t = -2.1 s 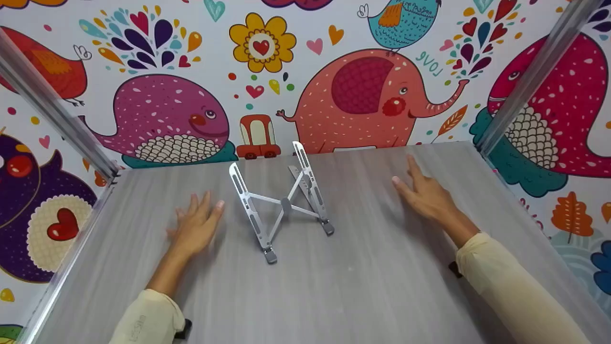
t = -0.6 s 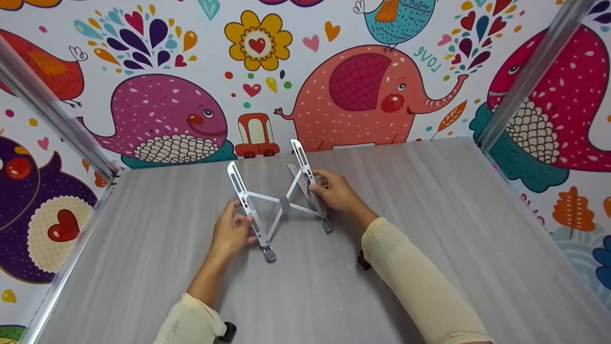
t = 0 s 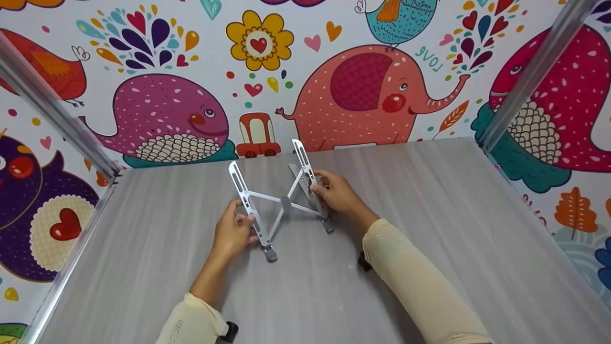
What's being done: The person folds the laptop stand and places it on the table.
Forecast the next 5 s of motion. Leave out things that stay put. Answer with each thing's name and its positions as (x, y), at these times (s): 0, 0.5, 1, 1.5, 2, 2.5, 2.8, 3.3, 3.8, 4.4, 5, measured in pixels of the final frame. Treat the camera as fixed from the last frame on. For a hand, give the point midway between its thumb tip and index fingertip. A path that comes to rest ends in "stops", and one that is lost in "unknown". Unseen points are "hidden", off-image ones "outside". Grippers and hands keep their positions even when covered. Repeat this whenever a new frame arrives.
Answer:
silver folding laptop stand: (285, 203) (291, 204) (315, 204) (335, 200) (334, 199) (332, 198) (332, 198) (331, 195) stops
left hand: (251, 215) (255, 212) (279, 203) (301, 200) (301, 200) (302, 200) (303, 200) (306, 200) (311, 199) (319, 198) (322, 199)
right hand: (310, 184) (316, 188) (343, 197) (362, 193) (362, 194) (357, 194) (356, 194) (351, 194) (341, 196) (335, 197) (330, 198)

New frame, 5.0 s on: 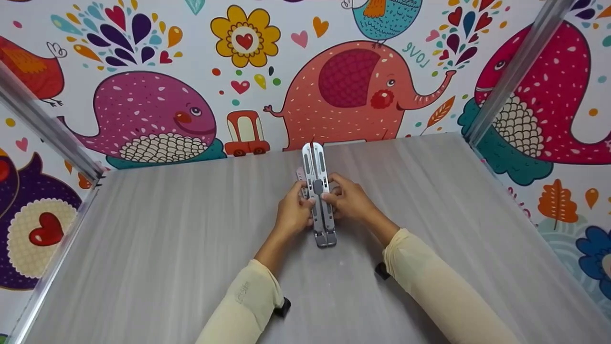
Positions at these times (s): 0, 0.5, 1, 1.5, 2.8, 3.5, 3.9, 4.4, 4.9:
left hand: (313, 196) (314, 197) (315, 196) (312, 201) (317, 222) (320, 227) (316, 229) (307, 231) (298, 230)
right hand: (321, 195) (321, 195) (322, 196) (323, 196) (307, 151) (310, 151) (313, 152) (325, 156) (336, 162)

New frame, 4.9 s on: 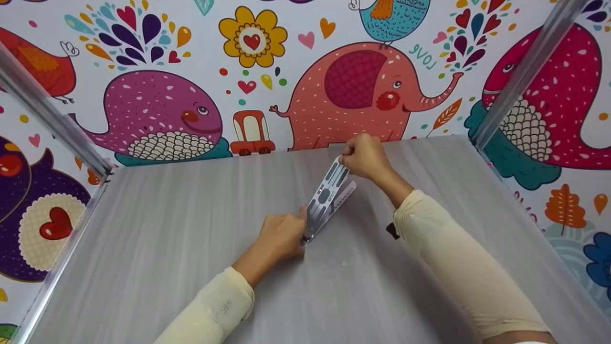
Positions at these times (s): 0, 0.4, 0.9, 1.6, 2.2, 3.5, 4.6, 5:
left hand: (301, 230) (298, 227) (295, 225) (306, 215) (295, 226) (283, 229) (281, 209) (282, 208)
right hand: (340, 163) (345, 171) (347, 172) (351, 181) (352, 199) (358, 210) (359, 227) (360, 227)

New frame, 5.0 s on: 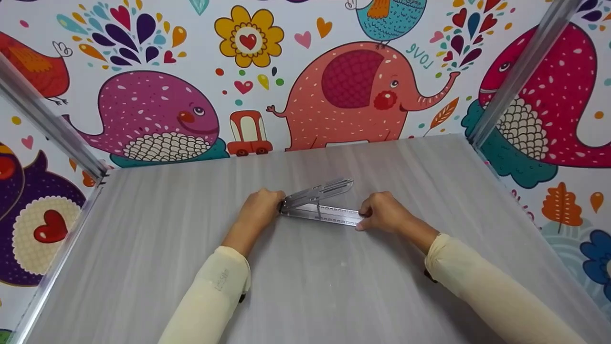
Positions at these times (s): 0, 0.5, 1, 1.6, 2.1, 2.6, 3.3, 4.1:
left hand: (280, 208) (299, 208) (303, 203) (304, 201) (306, 197) (311, 192) (318, 190) (315, 189)
right hand: (358, 227) (357, 220) (359, 223) (357, 231) (352, 244) (341, 258) (329, 263) (329, 266)

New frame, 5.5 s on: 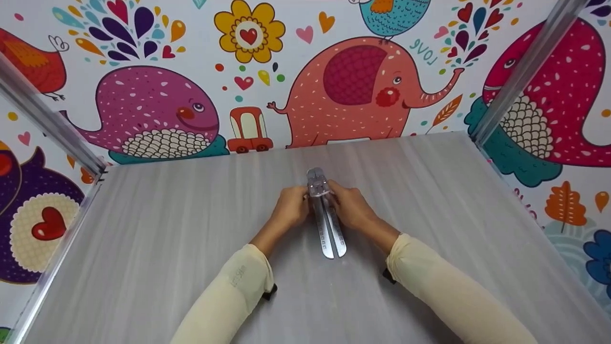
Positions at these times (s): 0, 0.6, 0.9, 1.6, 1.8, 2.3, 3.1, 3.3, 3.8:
left hand: (310, 203) (314, 201) (315, 192) (317, 213) (321, 221) (332, 249) (331, 233) stops
right hand: (324, 196) (327, 196) (328, 193) (328, 208) (327, 215) (330, 250) (328, 234) stops

